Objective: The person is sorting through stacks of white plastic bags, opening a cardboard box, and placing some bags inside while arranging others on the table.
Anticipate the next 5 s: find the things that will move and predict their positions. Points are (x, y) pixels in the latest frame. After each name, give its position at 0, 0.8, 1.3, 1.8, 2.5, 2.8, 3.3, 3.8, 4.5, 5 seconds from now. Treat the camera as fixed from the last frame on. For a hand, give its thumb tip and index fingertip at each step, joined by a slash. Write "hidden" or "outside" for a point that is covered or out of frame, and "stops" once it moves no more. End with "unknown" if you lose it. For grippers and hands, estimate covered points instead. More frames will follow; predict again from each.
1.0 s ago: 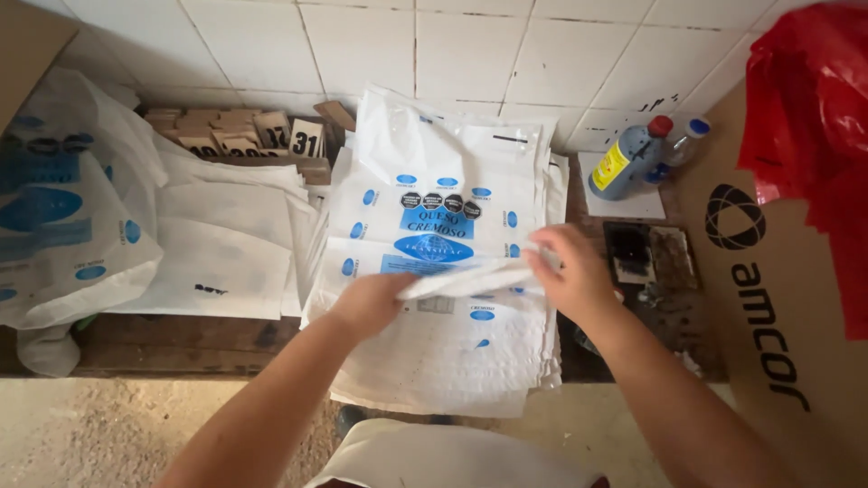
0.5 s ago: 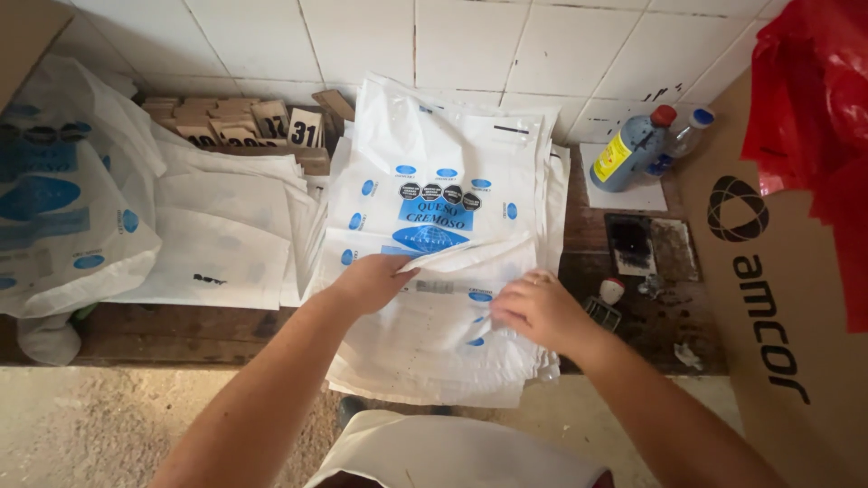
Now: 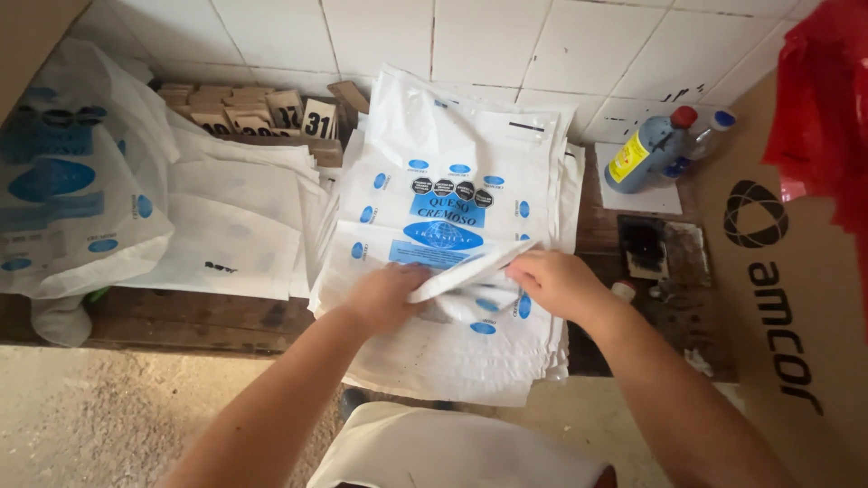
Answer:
bunch of white Queso Cremoso plastic bags: (443, 226) (445, 228) (448, 257) (438, 250) (441, 240) (444, 239) (443, 243) stops
left hand: (426, 304)/(432, 276) (430, 281)/(428, 275) (428, 383)/(447, 326) (395, 291)/(359, 248) (413, 374)/(442, 316) (439, 385)/(441, 321) (364, 314)/(340, 260) (440, 325)/(441, 264) (392, 303)/(371, 245) (370, 302)/(363, 256)
right hand: (514, 275)/(514, 279) (474, 299)/(474, 296) (538, 339)/(535, 340) (517, 205)/(545, 177) (576, 295)/(572, 272) (517, 341)/(527, 292) (515, 344)/(546, 286) (410, 302)/(429, 246) (472, 263)/(514, 227) (471, 265)/(509, 227)

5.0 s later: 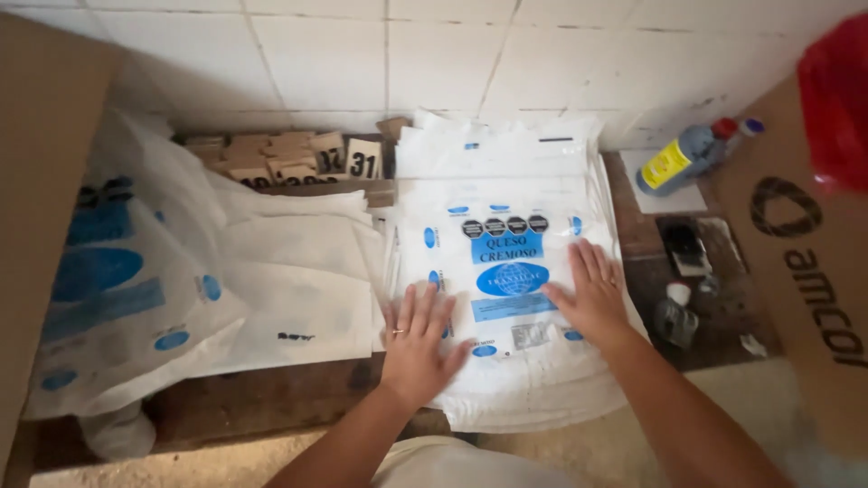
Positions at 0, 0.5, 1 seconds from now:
left hand: (470, 344)/(453, 298) (469, 345)/(460, 300) (478, 326)/(466, 303)
right hand: (545, 287)/(572, 244) (546, 284)/(573, 244) (585, 286)/(608, 247)

